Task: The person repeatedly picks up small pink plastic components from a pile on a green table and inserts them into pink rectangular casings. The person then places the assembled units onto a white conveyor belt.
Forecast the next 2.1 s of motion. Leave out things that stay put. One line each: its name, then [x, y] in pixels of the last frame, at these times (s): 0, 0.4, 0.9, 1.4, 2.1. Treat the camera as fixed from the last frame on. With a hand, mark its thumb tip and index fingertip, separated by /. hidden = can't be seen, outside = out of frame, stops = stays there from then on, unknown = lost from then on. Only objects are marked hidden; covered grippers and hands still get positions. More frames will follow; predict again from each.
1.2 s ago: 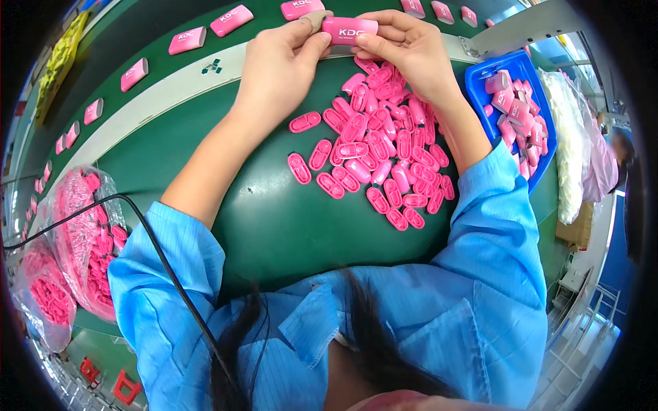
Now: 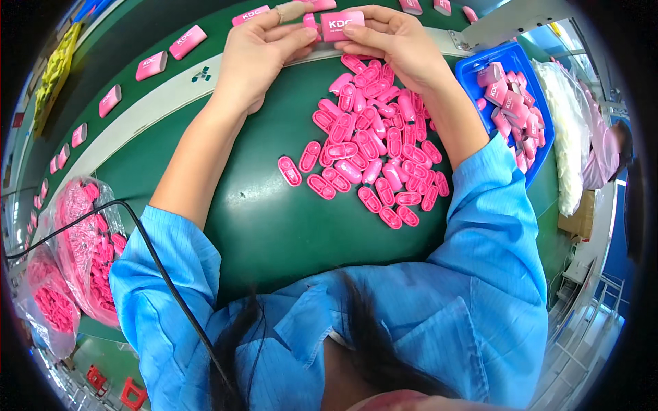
pink KDC casing: [342, 26] [343, 30] [336, 26] [321, 15] [319, 2]
pink KDC casing: hidden hidden outside [378, 1] [369, 4]
left hand: [312, 29]/[314, 13] [313, 37]/[316, 18] [313, 37]/[311, 15] [311, 59]/[307, 18] [324, 61]/[328, 40]
right hand: [347, 29]/[336, 18] [347, 36]/[337, 23] [348, 33]/[343, 16] [335, 6]/outside [368, 0]/outside

